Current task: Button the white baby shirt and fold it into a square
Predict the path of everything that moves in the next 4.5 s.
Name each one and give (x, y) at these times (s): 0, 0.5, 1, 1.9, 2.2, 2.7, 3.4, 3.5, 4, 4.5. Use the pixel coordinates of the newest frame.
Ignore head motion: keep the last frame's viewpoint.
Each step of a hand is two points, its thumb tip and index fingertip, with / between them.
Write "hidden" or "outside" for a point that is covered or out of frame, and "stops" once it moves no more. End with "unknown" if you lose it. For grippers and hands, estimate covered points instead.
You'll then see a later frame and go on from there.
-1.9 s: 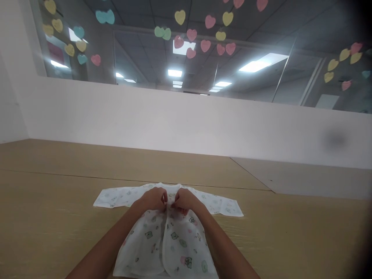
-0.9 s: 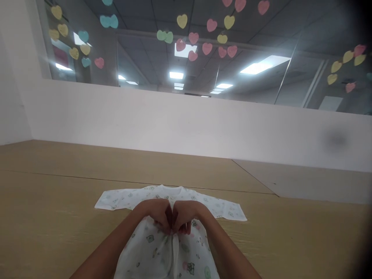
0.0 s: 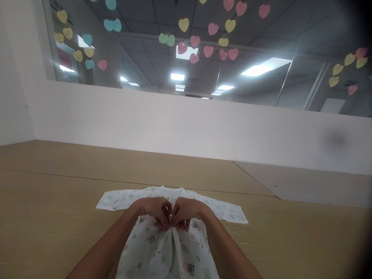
white printed baby shirt: (171, 224) (171, 224) (168, 226) (168, 228) (169, 226) (169, 225) (175, 199) (175, 208) stops
left hand: (167, 231)/(170, 218) (166, 232)/(170, 216) (169, 223)/(169, 212) (165, 233)/(168, 219) (143, 196)/(144, 192) (127, 191)/(127, 190) (123, 187)/(122, 185) (118, 200)/(117, 199) (101, 239)/(105, 220) (106, 233)/(108, 207)
right hand: (175, 228)/(173, 228) (174, 226)/(175, 226) (173, 226)/(171, 227) (173, 231)/(175, 228) (201, 198)/(200, 198) (224, 208)/(223, 208) (235, 190)/(240, 195) (239, 203)/(242, 207) (241, 205)/(237, 201) (152, 230)/(148, 217)

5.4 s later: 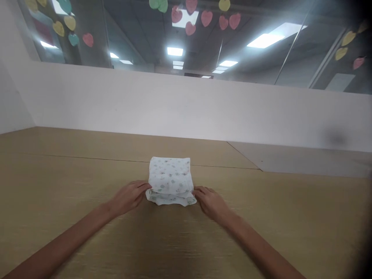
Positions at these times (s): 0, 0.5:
left hand: (143, 192)/(152, 188) (149, 193)/(151, 197)

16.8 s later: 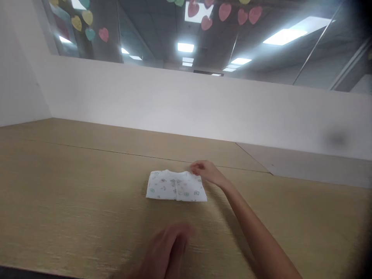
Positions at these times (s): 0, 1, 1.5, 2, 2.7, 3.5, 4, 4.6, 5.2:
white printed baby shirt: (176, 188) (181, 157) (184, 192) (177, 180) (174, 183) (176, 184) (178, 186) stops
left hand: (162, 240)/(168, 231) (167, 144)/(167, 146) (160, 128)/(159, 129) (163, 151)/(157, 152) (143, 157)/(137, 160) (177, 173)/(175, 166) (175, 170)/(174, 167) (177, 166)/(179, 167) (179, 165)/(180, 167)
right hand: (193, 168)/(189, 169) (217, 148)/(218, 150) (230, 138)/(229, 144) (203, 155)/(216, 161) (212, 166)/(220, 170) (186, 173)/(189, 169) (185, 174)/(186, 169) (182, 167)/(178, 166) (182, 167)/(182, 163)

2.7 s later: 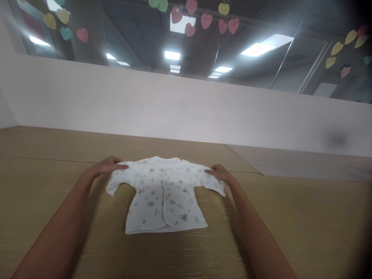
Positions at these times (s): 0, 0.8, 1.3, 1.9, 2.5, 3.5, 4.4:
left hand: (128, 167)/(121, 170) (167, 181)/(165, 173) (165, 178)/(164, 175) (168, 173)/(169, 174) (169, 172)/(170, 174) (168, 173)/(169, 172) (169, 178)/(169, 171)
right hand: (204, 171)/(213, 174) (177, 180)/(181, 175) (176, 181)/(177, 176) (172, 174)/(169, 173) (173, 174)/(172, 170) (171, 177)/(170, 179) (172, 182)/(171, 180)

